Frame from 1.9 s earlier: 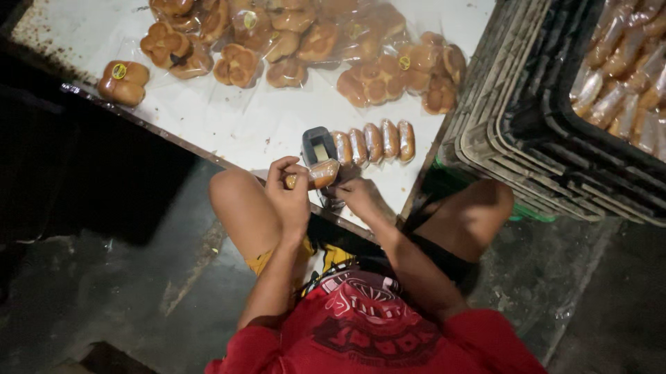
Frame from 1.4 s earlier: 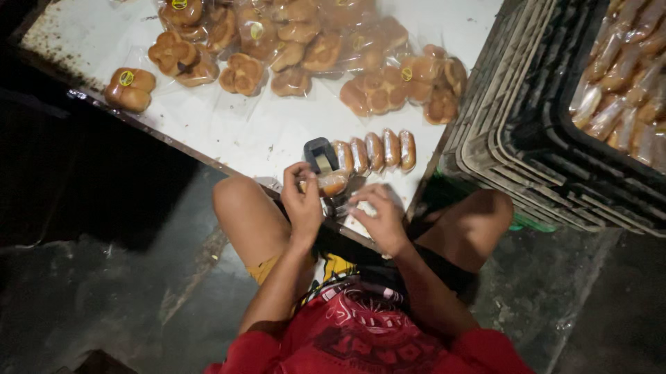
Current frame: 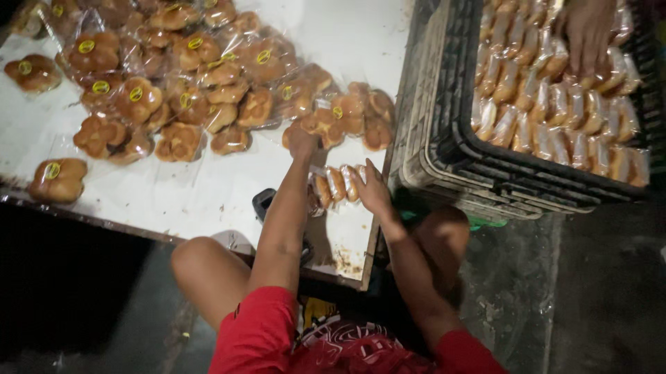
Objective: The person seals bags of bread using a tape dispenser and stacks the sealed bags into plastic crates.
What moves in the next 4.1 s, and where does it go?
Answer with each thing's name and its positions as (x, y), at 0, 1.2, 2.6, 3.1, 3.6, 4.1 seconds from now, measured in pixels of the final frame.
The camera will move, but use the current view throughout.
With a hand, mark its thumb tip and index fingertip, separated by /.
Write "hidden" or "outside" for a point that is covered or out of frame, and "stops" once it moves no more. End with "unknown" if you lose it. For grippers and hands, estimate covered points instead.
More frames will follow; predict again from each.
bagged bun with yellow sticker: (364, 181) (357, 194) stops
bagged bun with yellow sticker: (325, 127) (308, 278) (305, 269) (298, 262) (247, 265) (284, 262)
left hand: (320, 129)/(310, 117) (294, 250)/(310, 251) (300, 255)/(291, 241) (288, 250)/(286, 248) (233, 263)/(220, 256) (273, 259)/(267, 250)
right hand: (354, 174)/(370, 159) (325, 233)/(318, 237) (311, 246)/(311, 243) (306, 238)/(312, 243) (289, 262)/(295, 261) (301, 267)/(299, 262)

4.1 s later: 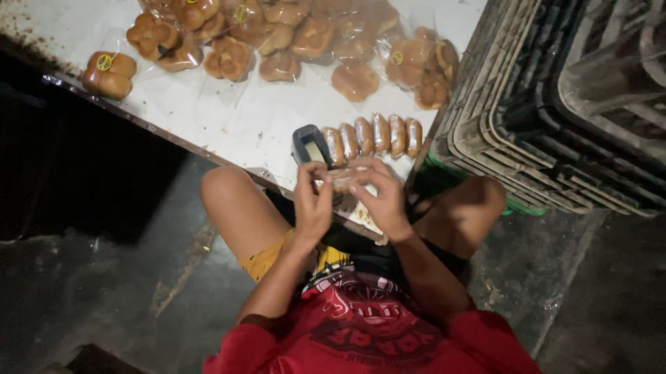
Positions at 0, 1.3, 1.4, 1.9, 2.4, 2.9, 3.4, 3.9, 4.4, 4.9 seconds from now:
grey tape dispenser: (312, 151) (312, 151) (312, 151) (312, 151) (312, 151) (312, 151) (326, 151) (330, 146) (322, 146) (322, 146)
bunch of sealed bread bags: (381, 134) (406, 122) (410, 118) outside outside outside stops
bagged flower-shaped bun: (355, 80) (355, 80) (355, 80) (355, 80) (355, 80) (355, 80) (355, 80) (372, 74) (372, 168) (377, 211)
left hand: (327, 179)/(322, 168) (396, 146)/(396, 96) (401, 136)/(403, 91) outside outside (336, 78)/(319, 74) (315, 114)/(309, 111) (316, 131)/(312, 118) (379, 164)/(376, 149) (389, 198)/(397, 199)
right hand: (353, 192)/(353, 186) (415, 144)/(417, 95) (413, 140)/(420, 97) outside outside (385, 98)/(384, 100) (360, 119)/(360, 127) (372, 94)/(376, 65) (414, 162)/(417, 154) (413, 179)/(411, 193)

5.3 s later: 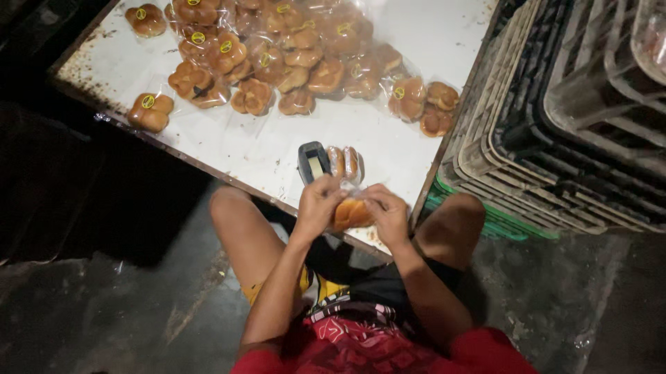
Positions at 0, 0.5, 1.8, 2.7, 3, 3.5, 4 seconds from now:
bagged flower-shaped bun: (353, 212) (340, 201) (336, 188) (306, 182) (323, 186) (363, 159) (359, 159)
left hand: (347, 193)/(341, 185) (344, 180)/(347, 176) (327, 180)/(327, 180) (298, 185)/(293, 178) (318, 189)/(314, 181) (321, 169)/(312, 153) (311, 165)/(309, 155)
right hand: (363, 205)/(359, 199) (355, 189)/(360, 184) (349, 177)/(353, 182) (335, 210)/(336, 204) (338, 199)/(341, 180) (371, 150)/(380, 129) (412, 101)/(441, 102)

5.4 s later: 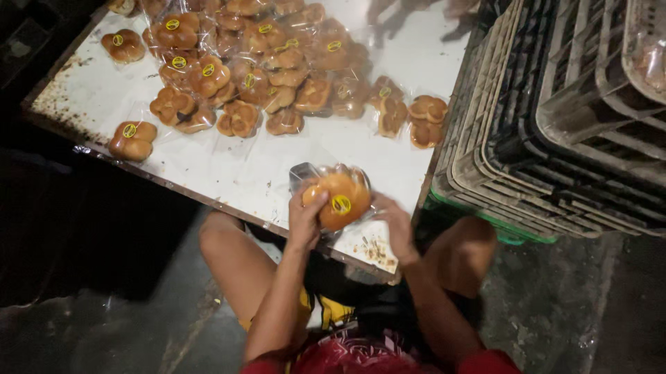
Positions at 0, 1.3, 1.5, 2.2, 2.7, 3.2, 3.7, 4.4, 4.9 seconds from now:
grey tape dispenser: (303, 179) (303, 179) (303, 179) (303, 179) (303, 179) (303, 179) (303, 179) (326, 195) (310, 194)
bagged bun with yellow sticker: (338, 199) (337, 244) (342, 249) (341, 252) (328, 249) (301, 239) (328, 235) (380, 180) (373, 182)
left hand: (324, 194)/(325, 180) (331, 211)/(331, 198) (341, 223)/(341, 213) (337, 240)/(332, 232) (316, 247)/(311, 239) (290, 241)/(284, 235) (322, 230)/(314, 219) (324, 163)/(300, 155) (280, 113)/(283, 109)
right hand: (380, 211)/(366, 199) (351, 224)/(345, 223) (351, 223)/(355, 217) (351, 243)/(350, 239) (348, 227)/(347, 232) (338, 244)/(344, 246) (343, 239)/(344, 226) (372, 171)/(386, 164) (353, 164)/(365, 137)

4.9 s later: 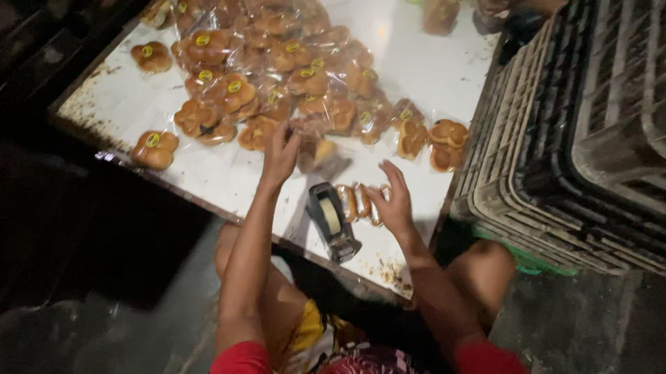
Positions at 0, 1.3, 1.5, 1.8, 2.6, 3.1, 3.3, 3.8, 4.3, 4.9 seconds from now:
bagged bun with yellow sticker: (321, 152) (358, 279) (357, 282) (354, 275) (352, 280) (348, 263) (349, 262) (322, 254) (315, 249) (338, 261)
dark bagged bun with yellow sticker: (303, 149) (270, 199) stops
left hand: (297, 136)/(300, 131) (341, 250)/(360, 251) (337, 251)/(359, 253) (339, 247)/(352, 249) (351, 254)/(350, 241) (346, 253)/(339, 239) (346, 254)/(342, 244) (311, 245)/(305, 233) (304, 239)/(298, 231) (327, 247)/(324, 239)
right hand: (369, 189)/(382, 163) (377, 232)/(367, 246) (366, 253)/(363, 249) (369, 256)/(358, 245) (360, 252)/(368, 245) (362, 249)/(360, 245) (362, 251)/(362, 247) (358, 229)/(356, 227) (348, 262)/(355, 263) (346, 263)/(349, 246)

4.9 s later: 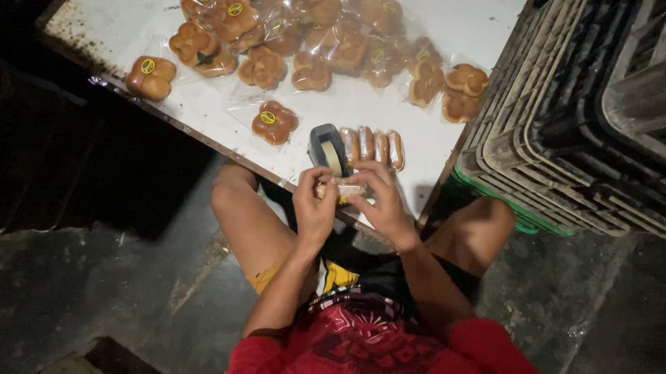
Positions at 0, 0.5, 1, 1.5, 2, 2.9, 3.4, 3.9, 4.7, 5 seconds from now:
bagged bun with yellow sticker: (342, 192) (439, 137) (399, 146) (412, 145) stops
dark bagged bun with yellow sticker: (274, 122) (276, 119) (338, 168) (362, 206) (359, 197) (361, 203) (358, 188) (354, 180) (337, 182) (351, 187)
left hand: (331, 179)/(329, 171) (268, 113)/(253, 129) (331, 154)/(336, 143) (346, 178)/(367, 180) (345, 167)/(351, 170) (357, 182)/(351, 169) (354, 176)/(349, 163) (336, 175)/(329, 158) (322, 174)/(312, 157) (343, 181)/(338, 166)
right hand: (350, 197)/(354, 179) (439, 125)/(452, 110) (396, 148)/(388, 145) (380, 173)/(370, 173) (378, 180)/(372, 179) (367, 177)/(365, 172) (371, 178)/(370, 176) (377, 163)/(374, 160) (364, 192)/(363, 187) (361, 187)/(364, 179)

